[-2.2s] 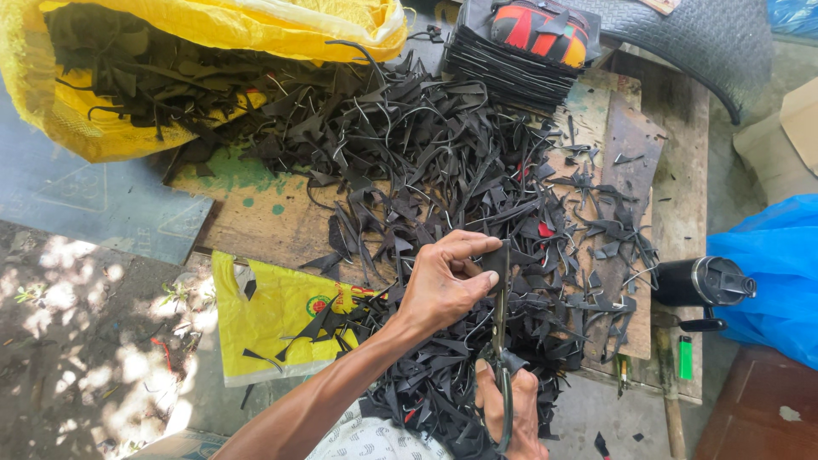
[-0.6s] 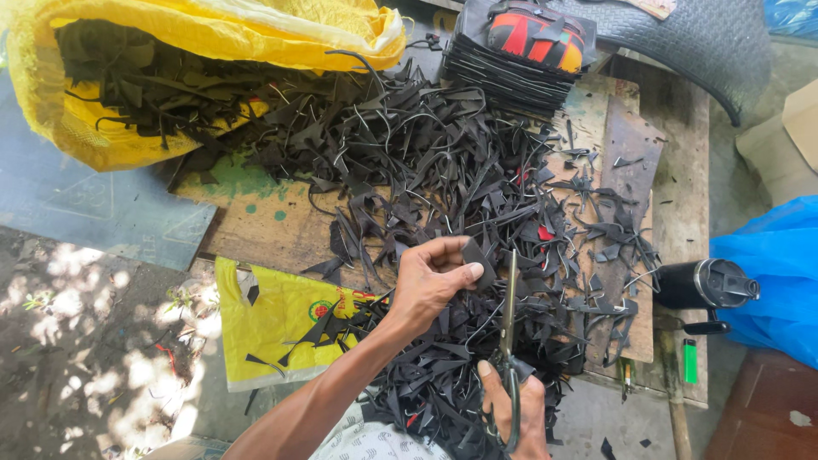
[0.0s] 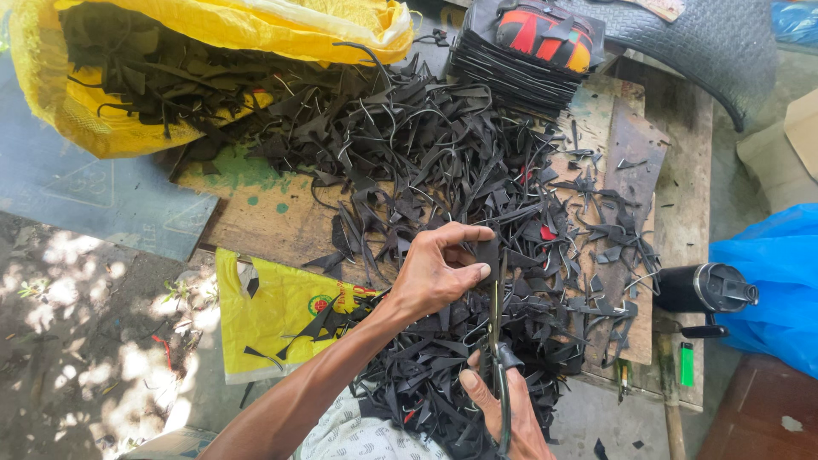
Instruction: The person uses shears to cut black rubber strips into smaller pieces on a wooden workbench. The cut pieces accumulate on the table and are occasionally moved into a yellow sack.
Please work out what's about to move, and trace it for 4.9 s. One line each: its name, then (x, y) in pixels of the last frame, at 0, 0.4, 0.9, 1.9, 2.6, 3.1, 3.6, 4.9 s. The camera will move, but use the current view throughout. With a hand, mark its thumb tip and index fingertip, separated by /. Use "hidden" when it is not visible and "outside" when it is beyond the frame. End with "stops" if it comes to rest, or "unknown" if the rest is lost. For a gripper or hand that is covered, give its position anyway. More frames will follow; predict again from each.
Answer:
large metal shears: (496, 342) (497, 344) (501, 352) (501, 350) (508, 330) (509, 331) (522, 302) (516, 281)
small black rubber piece: (488, 257) (490, 265) (495, 271) (501, 269) (515, 270) (516, 271) (529, 238) hidden
left hand: (485, 272)/(492, 238) (485, 276)/(492, 246) (492, 283)/(499, 252) (495, 282)/(502, 256) (507, 285)/(515, 256) (508, 284)/(516, 254) (525, 251)/(535, 222) (490, 261)/(479, 192)
right hand: (463, 375)/(473, 367) (460, 373)/(474, 364) (481, 369)/(479, 370) (481, 369)/(479, 381) (486, 350)/(482, 350) (489, 346)/(486, 362) (498, 321)/(496, 347) (497, 299)/(502, 323)

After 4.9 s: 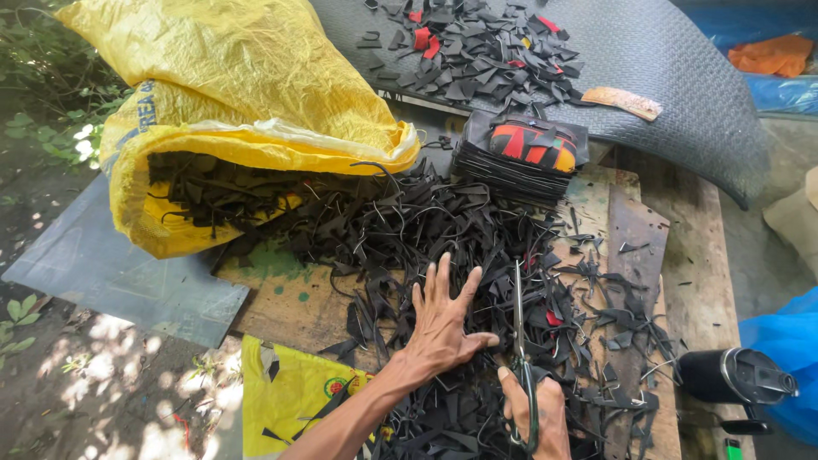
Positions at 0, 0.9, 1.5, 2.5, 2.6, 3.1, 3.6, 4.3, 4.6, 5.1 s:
large metal shears: (521, 354) (529, 355) (536, 361) (540, 365) (539, 360) (546, 363) (505, 360) (499, 344) stops
small black rubber piece: hidden hidden hidden hidden hidden (458, 253) (473, 265) (477, 267) (480, 267) (483, 270)
left hand: (490, 335)/(476, 269) (455, 270)/(506, 217) (452, 282)/(493, 232) (473, 243)/(493, 218) (475, 251)/(492, 230) (456, 258)/(452, 238) (476, 272)/(474, 249) (484, 277)/(484, 252) stops
right hand: (503, 373)/(510, 398) (510, 371)/(514, 395) (516, 370)/(519, 393) (518, 381)/(518, 403) (517, 379)/(517, 400) (520, 389)/(519, 391) (474, 389)/(479, 384) (465, 374)/(475, 366) (462, 366)/(474, 368) (474, 363)/(478, 373)

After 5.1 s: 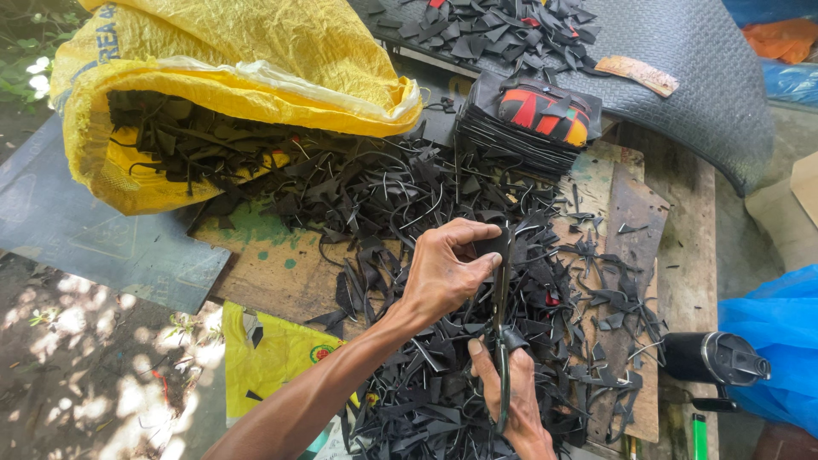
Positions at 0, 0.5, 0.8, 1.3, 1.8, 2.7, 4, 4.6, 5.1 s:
large metal shears: (501, 325) (502, 329) (502, 332) (504, 342) (507, 351) (502, 351) (502, 354) (507, 350) (544, 364)
small black rubber piece: (492, 247) (496, 251) (497, 253) (499, 262) (499, 281) (483, 254) (497, 285) (506, 282) hidden
left hand: (498, 259)/(498, 231) (501, 263)/(501, 235) (502, 264)/(503, 236) (505, 277)/(506, 250) (501, 295)/(492, 260) (474, 258)/(471, 224) (498, 298)/(501, 275) (510, 295)/(513, 271) (467, 356)/(480, 354)
right hand: (474, 342)/(476, 352) (483, 349)/(481, 364) (484, 349)/(483, 371) (481, 355)/(484, 383) (484, 365)/(480, 393) (476, 368)/(485, 406) (480, 370)/(478, 380) (488, 369)/(486, 390) (520, 400)/(517, 379)

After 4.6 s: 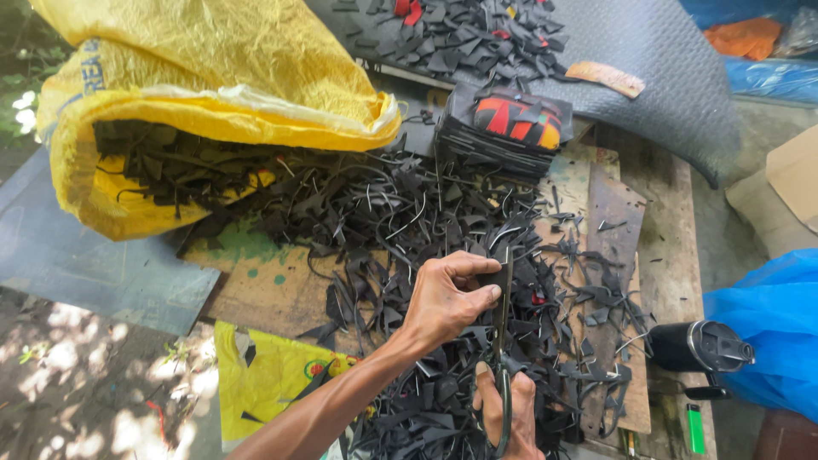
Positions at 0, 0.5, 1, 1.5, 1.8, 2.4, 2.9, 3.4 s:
large metal shears: (500, 348) (536, 359) (545, 353) (540, 356) (538, 345) (501, 357) (505, 347) (520, 347)
small black rubber piece: hidden hidden (537, 268) (519, 239) (481, 236) (469, 261) (498, 282) (490, 269)
left hand: (496, 292)/(498, 269) (459, 355)/(473, 352) (524, 284)/(533, 269) (505, 239)/(511, 231) (472, 252)/(466, 201) (474, 257)/(469, 236) (502, 287)/(494, 270) (490, 280)/(472, 243)
right hand: (482, 367)/(481, 388) (516, 396)/(510, 376) (510, 392)/(519, 378) (512, 387)/(510, 377) (511, 364)/(506, 379) (475, 406)/(475, 380) (484, 365)/(481, 377) (495, 363)/(492, 388)

